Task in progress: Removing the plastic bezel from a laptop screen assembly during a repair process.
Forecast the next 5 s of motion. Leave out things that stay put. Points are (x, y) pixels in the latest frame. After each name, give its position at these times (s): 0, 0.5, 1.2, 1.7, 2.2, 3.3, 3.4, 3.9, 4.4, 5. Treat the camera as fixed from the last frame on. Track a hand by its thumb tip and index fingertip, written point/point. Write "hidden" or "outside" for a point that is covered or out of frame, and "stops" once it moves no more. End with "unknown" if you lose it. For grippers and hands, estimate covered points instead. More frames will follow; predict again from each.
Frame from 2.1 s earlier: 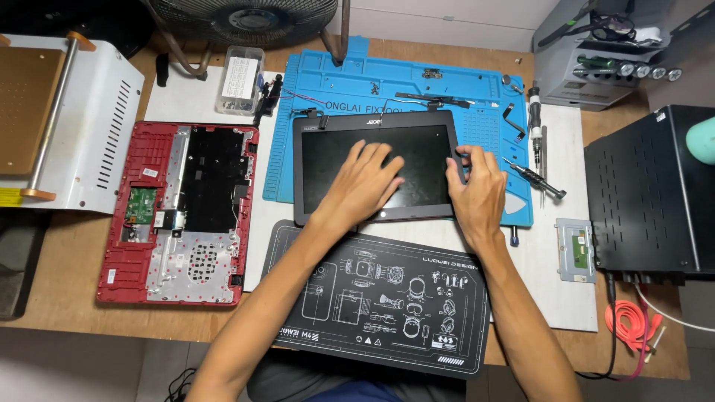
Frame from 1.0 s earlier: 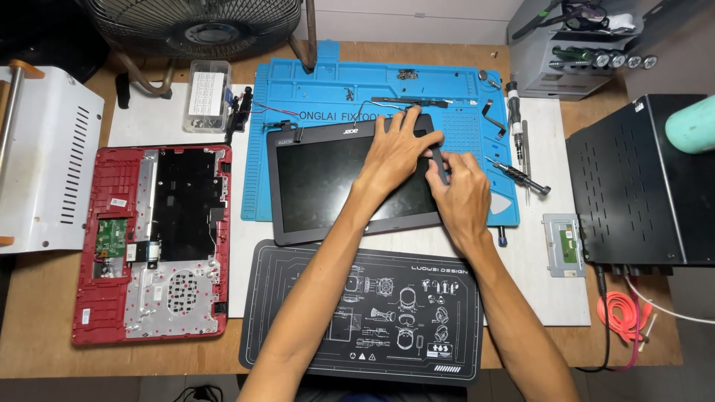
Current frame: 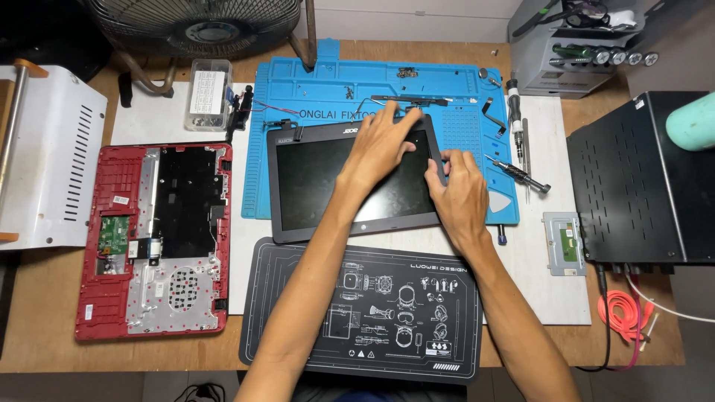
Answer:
laptop screen panel with red lid: (356, 179) (356, 178) (358, 171) (348, 168) (363, 135) (378, 145) stops
black plastic Acer screen bezel: (356, 179) (356, 178) (358, 171) (348, 168) (363, 135) (378, 145) stops
left hand: (413, 148)/(420, 116) (400, 142)/(390, 113) (373, 130)/(354, 119) (354, 121)/(334, 121) (313, 107)/(313, 117) (332, 167)/(335, 147) (343, 191)/(346, 174) (355, 226)/(354, 213) (354, 219)/(355, 217) (341, 220)/(339, 209)
right hand: (434, 163)/(443, 161) (435, 161)/(443, 158) (438, 156)/(445, 151) (445, 149)/(450, 136) (440, 158)/(449, 143) (374, 233)/(372, 220) (373, 233)/(369, 220) stops

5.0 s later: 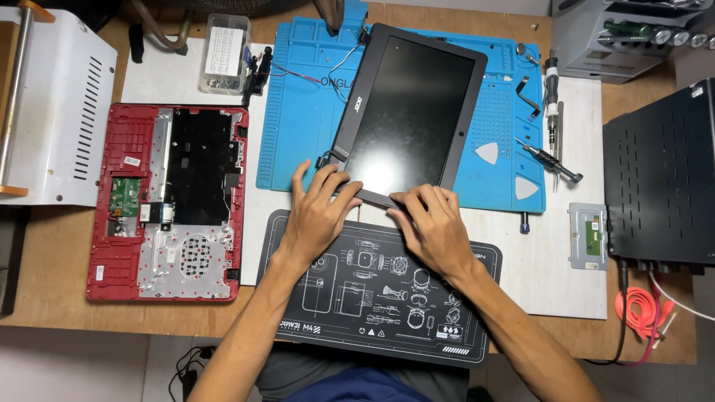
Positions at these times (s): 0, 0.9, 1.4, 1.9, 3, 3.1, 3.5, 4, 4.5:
left hand: (361, 198)/(359, 186) (378, 204)/(371, 193) (347, 183)/(338, 171) (327, 173)/(327, 168) (379, 206)/(375, 197) (378, 206)/(374, 197) (378, 206)/(375, 198) (354, 181)/(355, 174) (352, 122)/(342, 112)
right hand: (390, 210)/(392, 200) (384, 211)/(387, 202) (383, 212)/(385, 201) (382, 212)/(384, 201) (384, 211)/(384, 200) (385, 210)/(386, 201) (385, 211)/(384, 200) (425, 178)/(439, 164) (432, 174)/(448, 154)

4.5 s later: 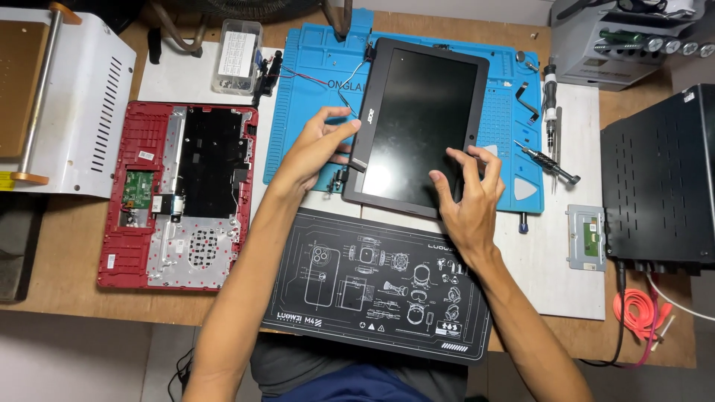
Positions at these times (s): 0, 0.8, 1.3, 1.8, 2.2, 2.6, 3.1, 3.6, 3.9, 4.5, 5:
laptop screen panel with red lid: (418, 127) (400, 131) (371, 142) stops
black plastic Acer screen bezel: (418, 127) (400, 131) (371, 142) (364, 135) (365, 135) (366, 137) (366, 137) (369, 136) stops
left hand: (357, 121)/(347, 113) (379, 151)/(373, 145) (395, 185)/(373, 182) (393, 173)/(368, 176) (391, 203)/(379, 192) (388, 216)/(379, 201) (391, 226)/(422, 200) (414, 209)/(439, 176) (424, 211)/(437, 179) (423, 208)/(435, 181) (419, 205)/(433, 181)
right hand: (433, 172)/(449, 154) (460, 164)/(463, 153) (491, 162)/(508, 147) (486, 160)/(480, 155) (465, 158)/(463, 157) (455, 160)/(454, 159) (445, 163)/(455, 154) (443, 164)/(460, 136) (447, 160)/(457, 145) (450, 158)/(458, 147) (454, 156)/(461, 143)

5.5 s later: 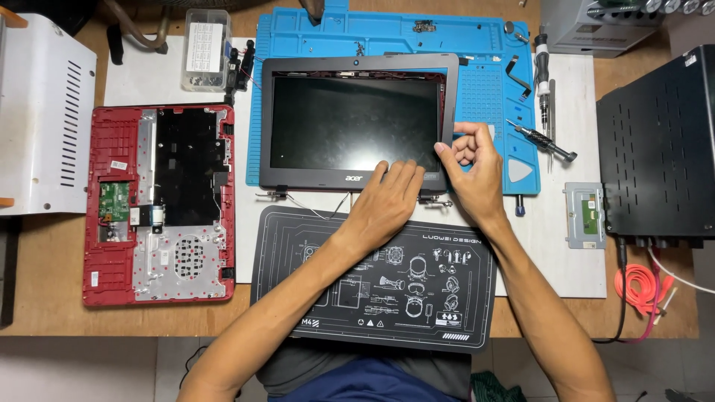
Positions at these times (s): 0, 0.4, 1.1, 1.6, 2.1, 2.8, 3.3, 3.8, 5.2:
left hand: (405, 186)/(422, 170) (407, 188)/(418, 170) (408, 189)/(403, 162) (341, 177)/(344, 158) (336, 186)/(338, 168) (334, 188)/(342, 166) (332, 188)/(342, 166) (331, 190)/(342, 167) (340, 184)/(344, 166)
right hand: (440, 146)/(453, 128) (444, 144)/(455, 127) (458, 136)/(465, 118) (458, 135)/(470, 118) (383, 186)/(387, 161) (375, 197)/(395, 157) (378, 192)/(403, 150) (446, 141)/(461, 127) (457, 136)/(463, 120)

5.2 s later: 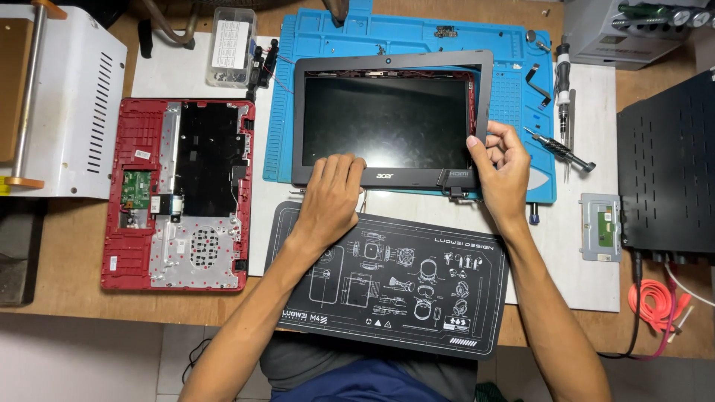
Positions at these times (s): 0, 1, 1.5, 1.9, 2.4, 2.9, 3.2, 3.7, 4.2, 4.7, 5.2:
black plastic Acer screen bezel: (389, 121) (389, 118) (391, 118) (390, 119) (390, 117) (390, 116) (391, 115) (385, 119) (390, 114) (393, 113) (388, 106)
left hand: (356, 184)/(362, 167) (344, 185)/(339, 165) stops
right hand: (475, 141)/(481, 126) (476, 141)/(483, 124) (476, 140)/(483, 123) (476, 139)/(483, 124) (477, 140)/(484, 123) (484, 140)/(487, 117) (488, 139)/(491, 117) (477, 139)/(485, 114) (486, 139)/(500, 107) (488, 149)/(505, 104) (490, 148)/(509, 107)

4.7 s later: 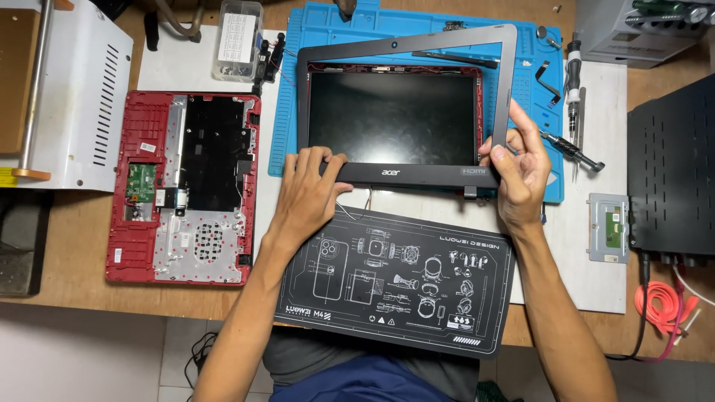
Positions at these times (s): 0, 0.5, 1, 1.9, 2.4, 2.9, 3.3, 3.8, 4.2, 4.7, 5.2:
black plastic Acer screen bezel: (401, 109) (396, 102) (398, 106) (400, 108) (400, 101) (402, 104) (426, 83) (407, 139) stops
left hand: (351, 184)/(344, 163) (350, 183)/(343, 164) (352, 183)/(346, 163) (359, 183)/(348, 158) (292, 150)/(300, 132) (300, 154)/(306, 131) (310, 158)/(293, 122) (319, 164)/(273, 125) (327, 158)/(283, 126) (324, 160)/(283, 125) (319, 160)/(290, 122)
right hand: (497, 148)/(515, 102) (500, 147)/(520, 106) (499, 140)/(508, 111) (502, 135)/(504, 110) (503, 135)/(508, 105) (512, 131)/(515, 103) (530, 132)/(542, 104) (520, 141)/(526, 131) (518, 139)/(525, 126) (516, 138)/(523, 123) (513, 138)/(546, 120)

